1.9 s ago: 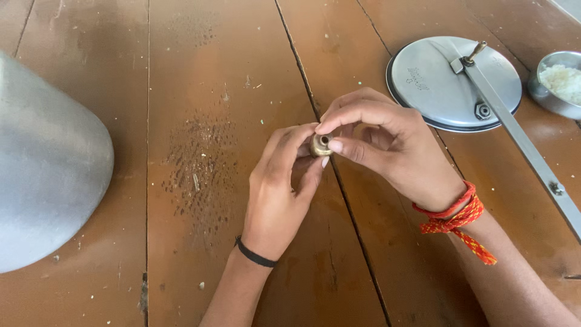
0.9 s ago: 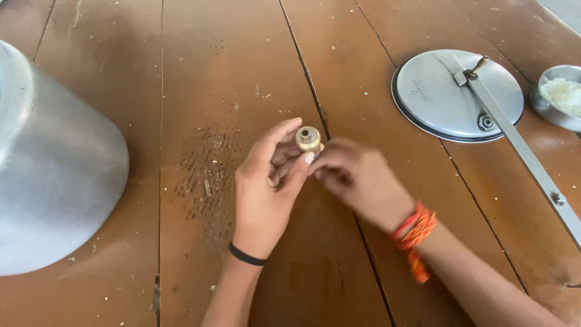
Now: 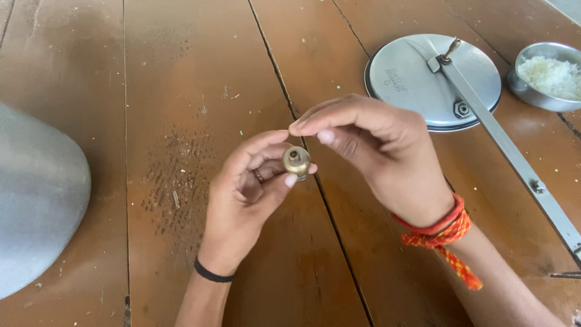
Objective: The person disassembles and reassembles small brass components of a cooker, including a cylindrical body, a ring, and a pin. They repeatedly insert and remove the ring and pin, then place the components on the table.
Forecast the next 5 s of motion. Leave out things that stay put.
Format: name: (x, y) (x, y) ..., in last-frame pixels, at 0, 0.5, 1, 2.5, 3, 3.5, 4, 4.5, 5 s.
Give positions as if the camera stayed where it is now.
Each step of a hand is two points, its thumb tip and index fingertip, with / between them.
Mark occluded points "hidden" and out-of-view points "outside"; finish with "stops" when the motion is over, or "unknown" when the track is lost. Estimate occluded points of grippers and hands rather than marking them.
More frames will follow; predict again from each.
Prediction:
brass cylindrical valve body: (300, 174) hidden hidden hidden (281, 148) (277, 151) (286, 160) (282, 162) (291, 167)
round brass ring cap: (296, 160) (306, 161) (305, 160) (305, 158) (270, 134) (271, 140) (281, 149) hidden hidden
small dark metal pin: (294, 155) (303, 153) (304, 154) (309, 146) (318, 128) hidden hidden hidden hidden
left hand: (292, 179)/(286, 135) (301, 179)/(293, 133) (301, 177)/(294, 133) (305, 177)/(300, 126) (271, 152)/(268, 117) (257, 150)/(279, 145) (268, 152)/(287, 159) (264, 153)/(285, 158) (270, 160)/(288, 165)
right hand: (326, 140)/(310, 130) (307, 152)/(292, 115) (312, 152)/(296, 121) (322, 142)/(318, 132) (333, 125)/(328, 121) (302, 154)/(287, 143) (294, 157)/(287, 148) (289, 161)/(278, 146) (297, 179)/(278, 152)

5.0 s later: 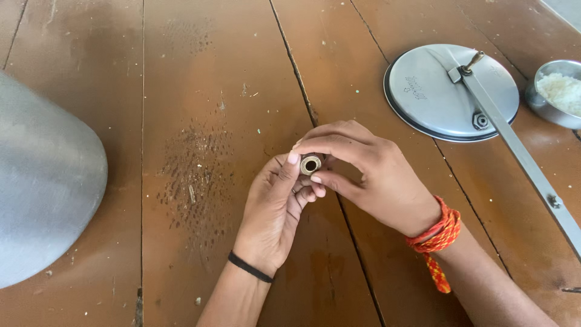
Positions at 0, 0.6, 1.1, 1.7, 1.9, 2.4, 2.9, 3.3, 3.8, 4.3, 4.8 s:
brass cylindrical valve body: (310, 165) (293, 156) (280, 149) (283, 149) (287, 151) (301, 160) (306, 161) (312, 161) (308, 162) (309, 166) (299, 174)
round brass ring cap: hidden (307, 153) (268, 139) (271, 140) (276, 142) hidden hidden hidden (290, 149) (252, 163) (246, 160)
small dark metal pin: hidden hidden (326, 166) (320, 157) (316, 158) (304, 160) hidden hidden hidden hidden hidden
left hand: (289, 157)/(305, 163) (311, 169)/(298, 143) (263, 144)/(267, 141) (264, 144)/(274, 143) (270, 146)/(281, 147) (287, 154)/(300, 160) (287, 156)/(303, 158) (293, 153)/(307, 159) (279, 148)/(295, 152) (247, 154)/(236, 170) (236, 146)/(228, 155)
right hand: (316, 178)/(300, 149) (316, 166)/(294, 156) (334, 158)/(310, 149) (332, 153)/(313, 150) (329, 154)/(315, 147) (313, 158)/(298, 139) (315, 174)/(299, 137) (316, 167)/(305, 144) (308, 175)/(303, 146) (309, 181)/(301, 156) (299, 187)/(307, 157)

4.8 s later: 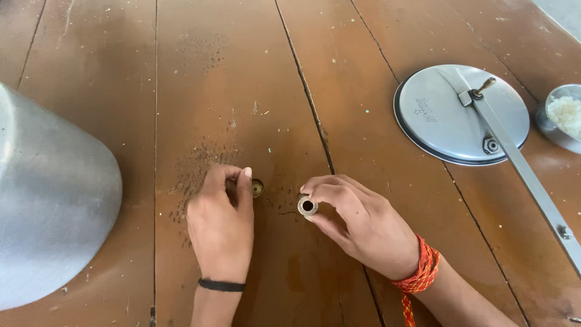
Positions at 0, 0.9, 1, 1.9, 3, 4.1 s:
brass cylindrical valve body: (308, 206) (333, 181) (337, 176) (342, 163) (338, 169) (339, 168)
left hand: (246, 172)/(238, 181) (266, 172)/(274, 177) (275, 173)/(285, 173) (313, 186)/(320, 178) (321, 187)/(321, 178) (317, 184)/(322, 180)
right hand: (308, 217)/(315, 192) (346, 171)/(339, 168) (354, 165)/(344, 164) (358, 167)/(359, 153) (358, 169)/(355, 158) (356, 169)/(356, 156)

